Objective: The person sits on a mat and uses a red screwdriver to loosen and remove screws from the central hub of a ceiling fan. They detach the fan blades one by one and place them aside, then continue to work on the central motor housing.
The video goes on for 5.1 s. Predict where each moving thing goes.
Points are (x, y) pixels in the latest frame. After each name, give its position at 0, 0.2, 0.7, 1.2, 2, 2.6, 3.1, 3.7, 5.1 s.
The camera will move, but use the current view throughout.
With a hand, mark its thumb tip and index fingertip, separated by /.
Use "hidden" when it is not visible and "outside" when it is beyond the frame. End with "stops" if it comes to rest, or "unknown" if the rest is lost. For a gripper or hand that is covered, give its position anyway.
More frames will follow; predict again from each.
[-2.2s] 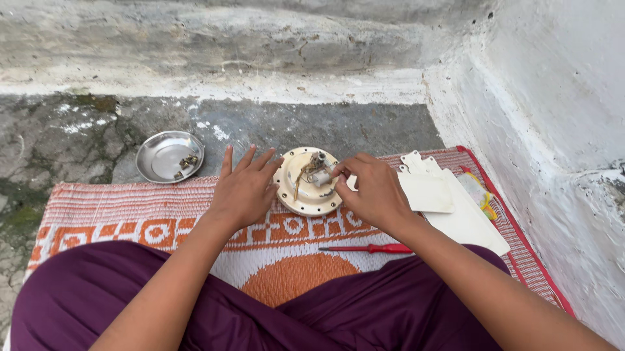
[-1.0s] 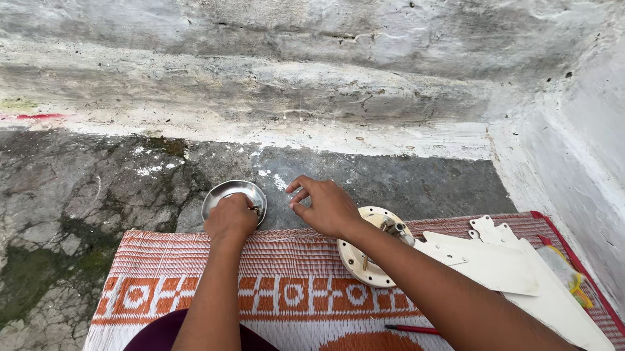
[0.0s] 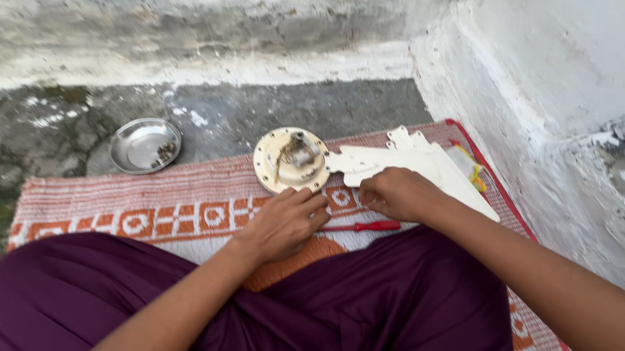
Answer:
red screwdriver: (359, 227) (357, 228) (361, 200) (367, 119) (366, 119) (364, 120) (360, 125) (355, 125) (353, 143)
white fan blade: (383, 164) (383, 164) (383, 164) (383, 164) (383, 164) (383, 164) (383, 164) (383, 164) (387, 180)
left hand: (311, 232)/(320, 221) (306, 236)/(320, 225) (298, 191)/(308, 183) (264, 159)/(270, 135) (265, 162)/(269, 136) (265, 162)/(270, 136) (265, 163)/(270, 136) (266, 165)/(270, 136) (256, 164)/(275, 132)
right hand: (370, 208)/(366, 198) (382, 232)/(375, 211) (381, 202)/(383, 192) (369, 97)/(381, 103) (364, 98)/(376, 104) (362, 98)/(373, 104) (358, 115)/(363, 113) (372, 109)/(349, 113) (354, 130)/(384, 127)

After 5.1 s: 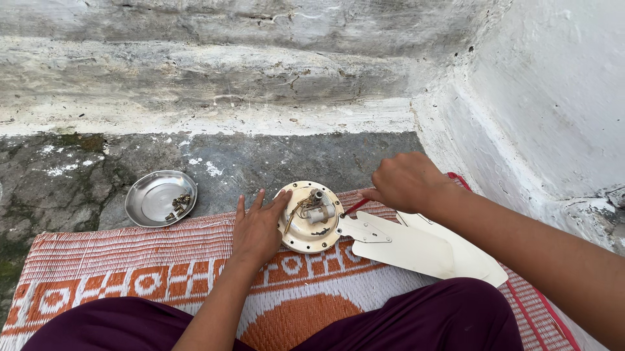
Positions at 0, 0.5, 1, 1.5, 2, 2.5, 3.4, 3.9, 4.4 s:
left hand: (270, 225)/(291, 193) (273, 225)/(290, 192) (273, 225)/(290, 192) (275, 222)/(287, 193) (283, 218)/(281, 194) stops
right hand: (372, 197)/(401, 196) (375, 184)/(378, 180) (381, 206)/(379, 187) (380, 200)/(374, 194) (360, 216)/(367, 202) (369, 199)/(383, 193) (374, 201)/(373, 189) (377, 201)/(389, 190) (378, 201)/(381, 190)

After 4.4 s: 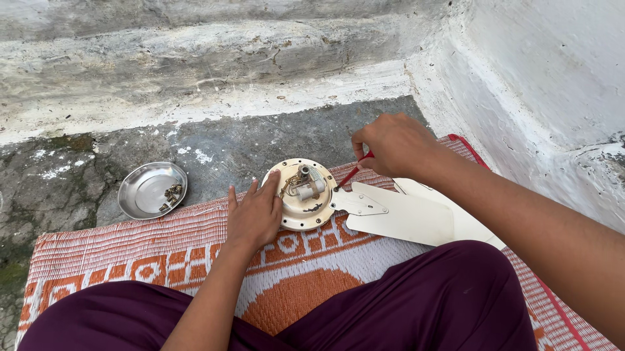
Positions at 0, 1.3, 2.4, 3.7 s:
right hand: (365, 169)/(367, 158) (350, 164)/(352, 151) (347, 160)/(350, 150) (352, 147)/(372, 152)

